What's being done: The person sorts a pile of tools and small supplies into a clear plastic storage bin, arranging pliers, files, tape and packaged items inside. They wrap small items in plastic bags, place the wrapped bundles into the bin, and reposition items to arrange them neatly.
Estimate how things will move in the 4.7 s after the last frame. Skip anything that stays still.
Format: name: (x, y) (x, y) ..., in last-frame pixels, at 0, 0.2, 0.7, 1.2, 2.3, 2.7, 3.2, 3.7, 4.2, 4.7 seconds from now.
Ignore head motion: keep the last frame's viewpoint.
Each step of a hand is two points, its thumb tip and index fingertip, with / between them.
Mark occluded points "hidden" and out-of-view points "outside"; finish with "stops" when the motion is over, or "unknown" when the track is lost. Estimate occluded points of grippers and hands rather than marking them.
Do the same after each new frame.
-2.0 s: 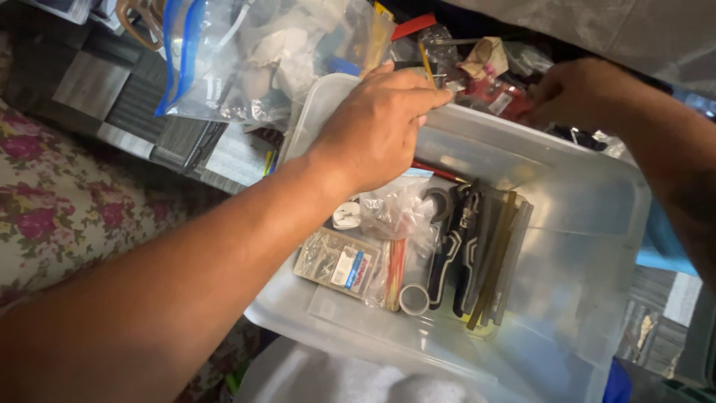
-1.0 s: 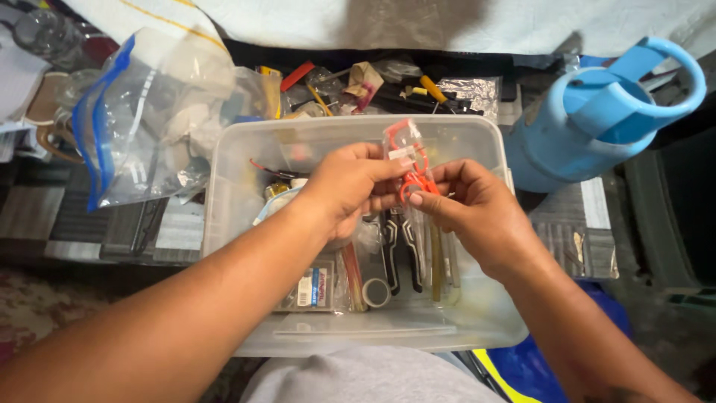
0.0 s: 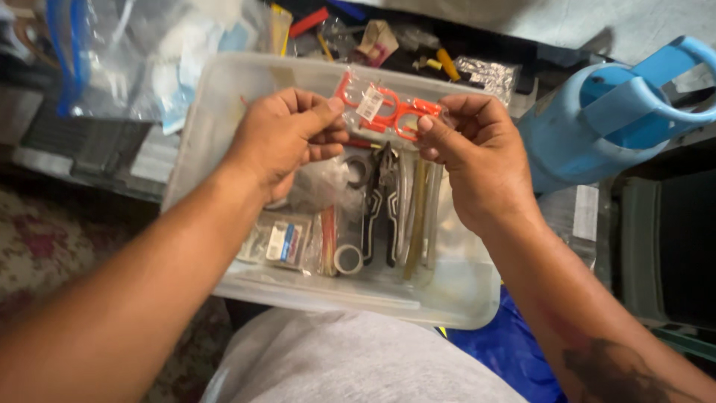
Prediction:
clear packet of orange clips: (387, 110) (380, 110) (383, 121) (366, 116) (344, 130) (347, 131) (360, 127) (356, 123) stops
left hand: (336, 104)/(330, 113) (333, 113)/(325, 117) (339, 120)/(328, 126) (318, 96)/(313, 98) (311, 107)/(301, 111) (323, 112)/(321, 96) (352, 108)/(351, 99) (332, 101)/(325, 101) (305, 67)/(304, 74) (307, 79)/(301, 64)
right hand: (430, 119)/(445, 106) (429, 111)/(440, 111) (437, 116)/(438, 122) (420, 133)/(421, 138) (376, 143)/(389, 123) (355, 125)/(351, 129) (361, 134)/(359, 124) (364, 121)/(361, 120) (374, 121)/(370, 120) (374, 127)/(362, 128)

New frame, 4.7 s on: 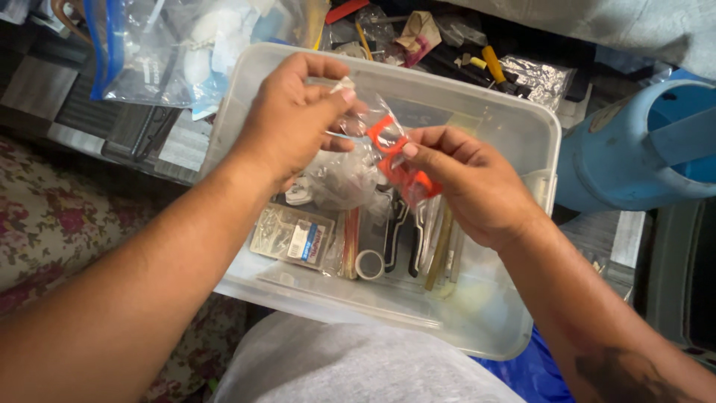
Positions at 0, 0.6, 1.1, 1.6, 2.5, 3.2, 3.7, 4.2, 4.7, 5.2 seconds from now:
clear packet of orange clips: (392, 146) (392, 141) (394, 147) (395, 169) (343, 118) (310, 76) (382, 7) outside (440, 48) (450, 49)
single orange clip: hidden hidden hidden (368, 141) outside outside outside outside (401, 63) outside
large clear bag with blue zipper: (179, 54) (179, 54) (179, 54) (179, 54) (179, 54) outside outside outside outside (392, 8)
left hand: (348, 92)/(341, 73) (360, 90)/(366, 101) (370, 88)/(363, 104) (364, 139)/(360, 131) (110, 1)/outside outside outside outside (401, 59)/(407, 53) outside
right hand: (417, 151)/(403, 148) (413, 143)/(406, 142) (413, 149)/(405, 146) (398, 153)/(389, 154) (354, 102)/(345, 106) (315, 42)/(306, 73) outside outside (447, 6)/(431, 22) (472, 11)/(450, 26)

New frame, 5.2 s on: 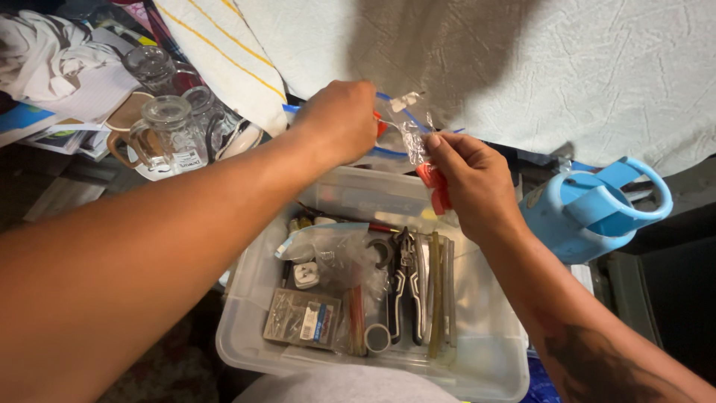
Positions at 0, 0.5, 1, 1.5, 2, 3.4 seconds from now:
clear packet of orange clips: (425, 160) (433, 151) (402, 127) (375, 184) (400, 179) (412, 219)
large clear bag with blue zipper: (386, 140) (385, 145) (370, 146) stops
left hand: (374, 123)/(364, 118) (378, 124)/(382, 114) (370, 53)/(359, 45) (337, 127)/(336, 128) (342, 180)/(331, 173) (376, 224)/(378, 220)
right hand: (435, 140)/(422, 147) (448, 128)/(433, 129) (420, 114)/(412, 103) (398, 199)/(397, 175) (417, 173)/(424, 159) (405, 222)/(411, 205)

